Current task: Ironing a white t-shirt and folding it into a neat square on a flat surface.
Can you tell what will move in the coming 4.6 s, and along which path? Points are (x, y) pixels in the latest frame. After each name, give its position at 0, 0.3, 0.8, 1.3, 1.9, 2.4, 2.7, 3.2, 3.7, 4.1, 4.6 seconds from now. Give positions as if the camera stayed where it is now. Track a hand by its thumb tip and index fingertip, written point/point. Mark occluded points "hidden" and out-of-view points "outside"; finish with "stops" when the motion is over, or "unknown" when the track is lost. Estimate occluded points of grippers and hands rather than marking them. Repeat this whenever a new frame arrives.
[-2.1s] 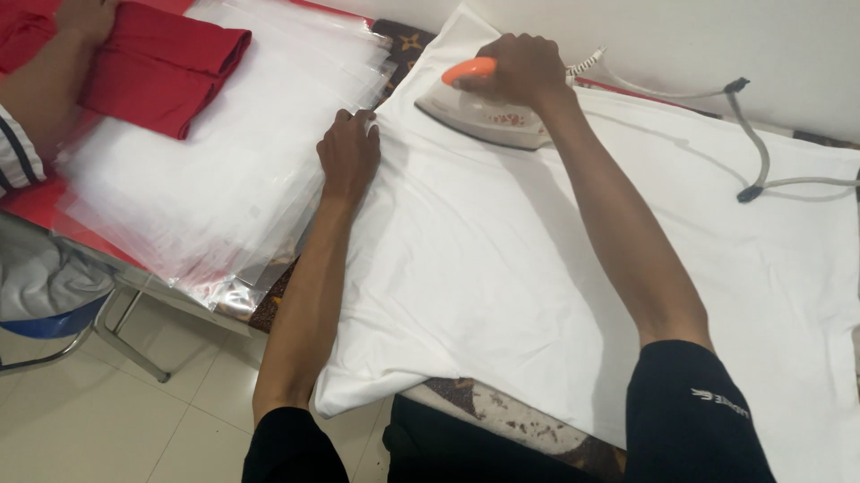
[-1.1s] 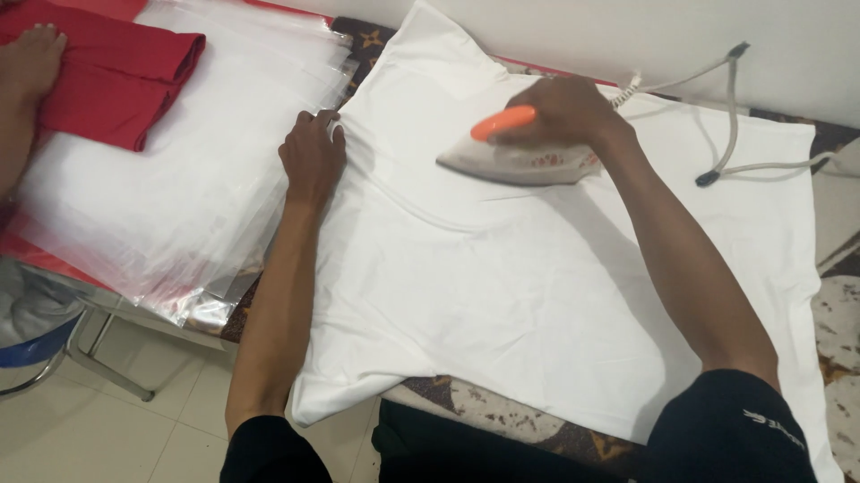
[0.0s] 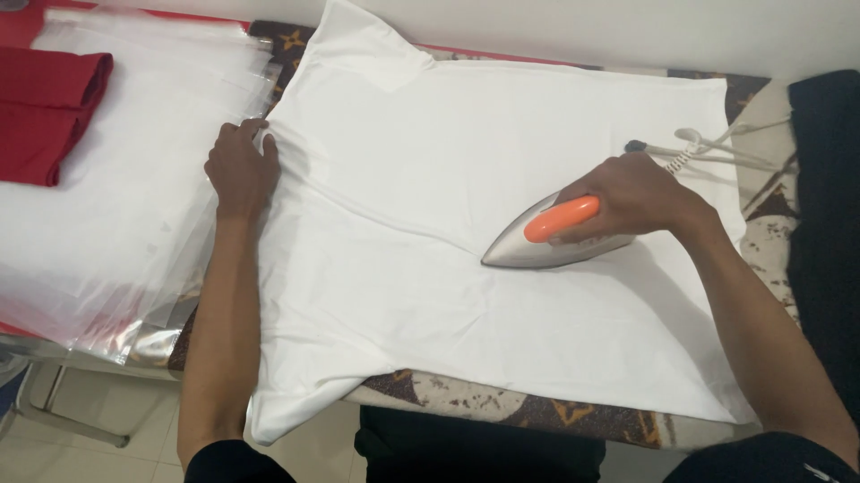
white iron with orange handle: (559, 235) (600, 146) (574, 259) (685, 141) (681, 228) (704, 203) (718, 148) (730, 145) (737, 144) (735, 136) (712, 122)
right hand: (552, 245)/(553, 211) (576, 116)/(610, 126) (564, 258)/(576, 247) (671, 101)/(703, 115) (671, 225)/(704, 229) (689, 186)/(732, 198) (711, 94)/(763, 116) (722, 88)/(776, 106) (725, 90)/(780, 119) (717, 96)/(771, 124) (692, 81)/(744, 102)

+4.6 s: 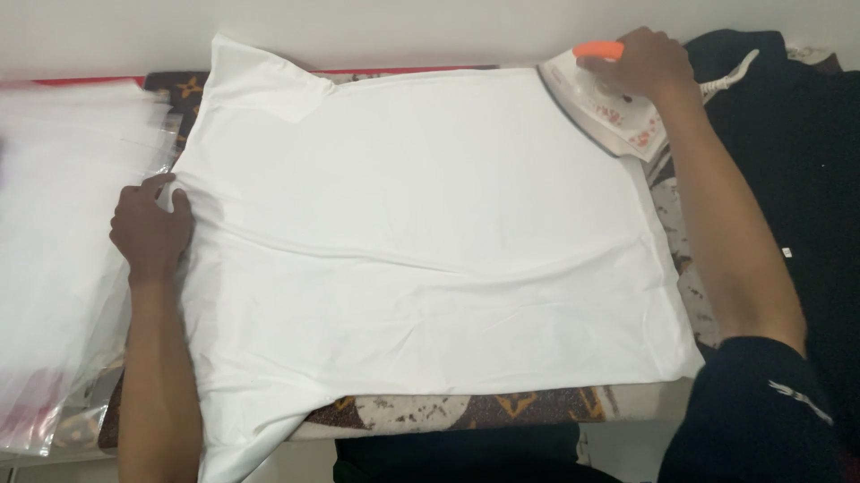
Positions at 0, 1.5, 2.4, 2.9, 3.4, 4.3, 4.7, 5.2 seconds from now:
white iron with orange handle: (605, 99) (526, 177) (458, 153) (433, 243) (414, 152) (326, 167) (278, 166) (248, 174)
white t-shirt: (423, 231) (435, 239) (434, 239) (438, 239) (440, 241) (432, 236) (431, 236) (431, 244)
left hand: (176, 194)/(172, 179) (179, 200)/(173, 184) (179, 200)/(175, 183) (180, 201)/(171, 184) (182, 200)/(172, 183) (159, 200)/(156, 208) (150, 208)/(152, 207) (149, 207)/(153, 208)
right hand: (578, 64)/(627, 76) (500, 152)/(515, 135) (426, 126)/(468, 128) (411, 249)/(412, 220) (376, 139)/(398, 125) (281, 147)/(326, 140) (226, 147)/(276, 132) (199, 166)/(239, 146)

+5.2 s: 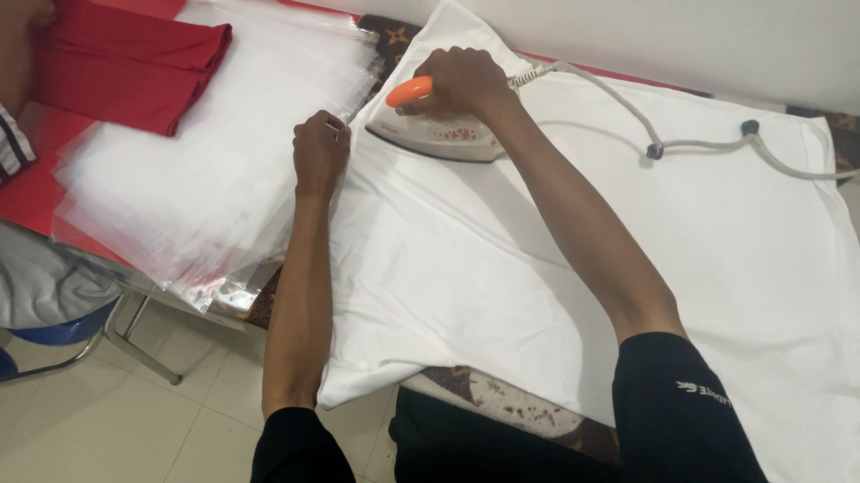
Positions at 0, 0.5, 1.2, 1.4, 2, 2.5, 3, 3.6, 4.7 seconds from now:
white iron with orange handle: (434, 126) (438, 136) (439, 157) (440, 166) (438, 219) (423, 225) (389, 222) (380, 265) (389, 270)
white t-shirt: (571, 248) (567, 245) (565, 253) (568, 255) (568, 257) stops
left hand: (340, 130)/(342, 132) (350, 127)/(341, 136) (335, 216)/(300, 166) (312, 222)/(292, 176) (320, 279)/(288, 236) (309, 325)/(285, 291) (304, 321)/(286, 285) (305, 318)/(286, 283) (299, 319)/(302, 317)
right hand: (398, 106)/(436, 98) (404, 119)/(445, 105) (408, 143)/(449, 130) (416, 157)/(452, 134) (410, 217)/(422, 200) (387, 222)/(408, 207) (353, 218)/(383, 202) (349, 274)/(367, 246) (358, 276)/(381, 250)

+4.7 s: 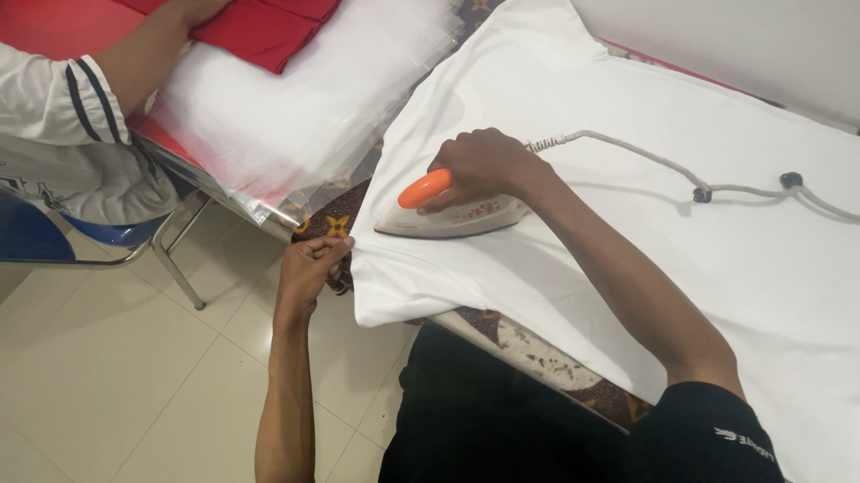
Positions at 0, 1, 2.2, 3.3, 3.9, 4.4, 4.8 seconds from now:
white iron with orange handle: (446, 208) (477, 176) (562, 219) (591, 251) (584, 241) (548, 253) (526, 251)
left hand: (352, 242)/(352, 243) (358, 242)/(353, 244) (362, 243)/(356, 247) (391, 269)/(387, 263) (497, 338)/(506, 337) (487, 335)/(501, 325) (417, 316)/(432, 314)
right hand: (419, 206)/(441, 191) (446, 167)/(474, 158) (546, 217)/(554, 197) (567, 247)/(576, 226) (559, 222)/(574, 206) (523, 236)/(536, 219) (498, 232)/(515, 217)

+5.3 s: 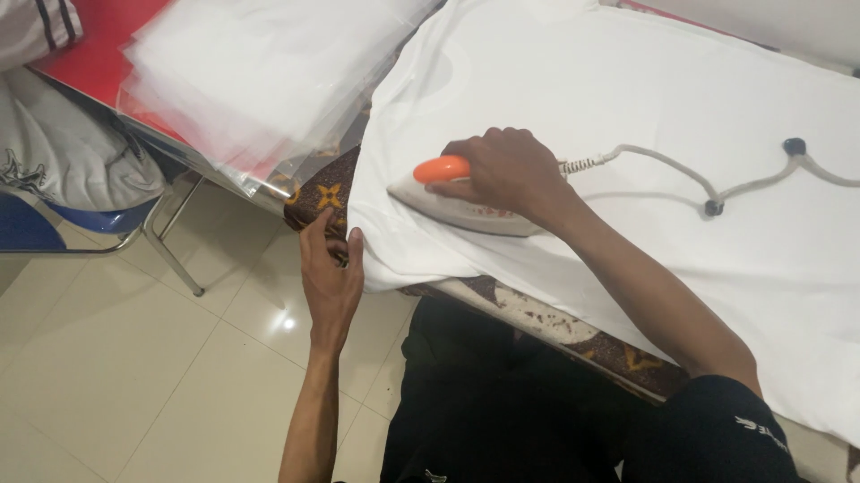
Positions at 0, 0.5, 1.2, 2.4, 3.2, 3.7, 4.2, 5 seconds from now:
white iron with orange handle: (461, 200) (434, 188) (502, 201) (595, 235) (576, 264) (531, 255) (531, 212) (680, 209)
white t-shirt: (611, 188) (613, 183) (614, 184) (630, 195) (634, 202) (627, 203) (634, 208) (637, 184)
left hand: (353, 231)/(332, 214) (342, 240)/(332, 225) (352, 240)/(336, 227) (561, 329)/(567, 329) (558, 383)/(578, 342) (557, 378)/(575, 340) (556, 381)/(578, 343) (641, 374)/(647, 354)
right hand: (433, 192)/(451, 171) (399, 187)/(418, 162) (475, 205)/(485, 185) (567, 224)/(584, 206) (544, 243)/(591, 249) (496, 231)/(545, 235) (494, 195)/(536, 196) (664, 197)/(693, 199)

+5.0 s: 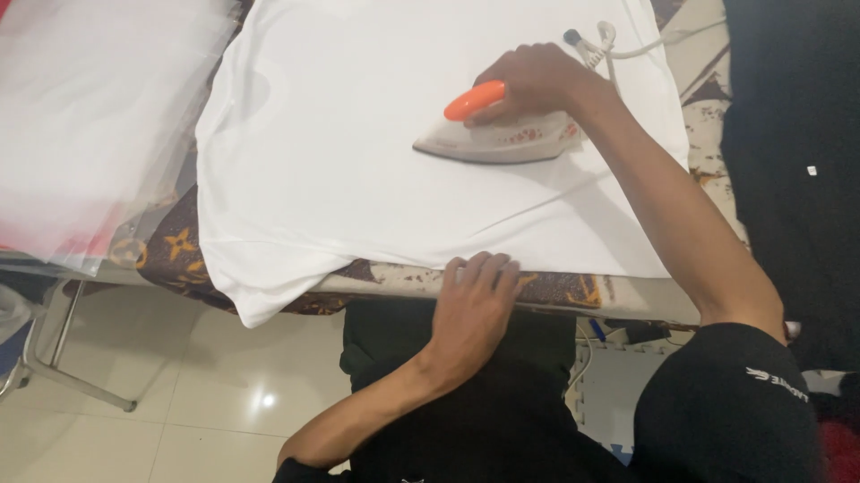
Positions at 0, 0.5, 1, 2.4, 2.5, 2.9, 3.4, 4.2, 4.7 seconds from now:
white iron with orange handle: (494, 130) (526, 110) (550, 171) (513, 266) (507, 247) (476, 242) (445, 257) (548, 112) (603, 149)
left hand: (519, 287)/(516, 267) (599, 273)/(600, 277) (596, 294)/(611, 284) (396, 269)/(380, 247) (383, 268)/(373, 256) (369, 279)/(365, 277) (356, 285)/(364, 278) (341, 286)/(356, 277) (343, 285)/(358, 278)
right hand: (475, 124)/(502, 118) (505, 100)/(545, 90) (524, 169)/(567, 158) (496, 269)/(494, 245) (482, 246)/(492, 227) (446, 238)/(463, 218) (422, 258)/(436, 232) (520, 99)/(553, 92) (582, 139)/(620, 139)

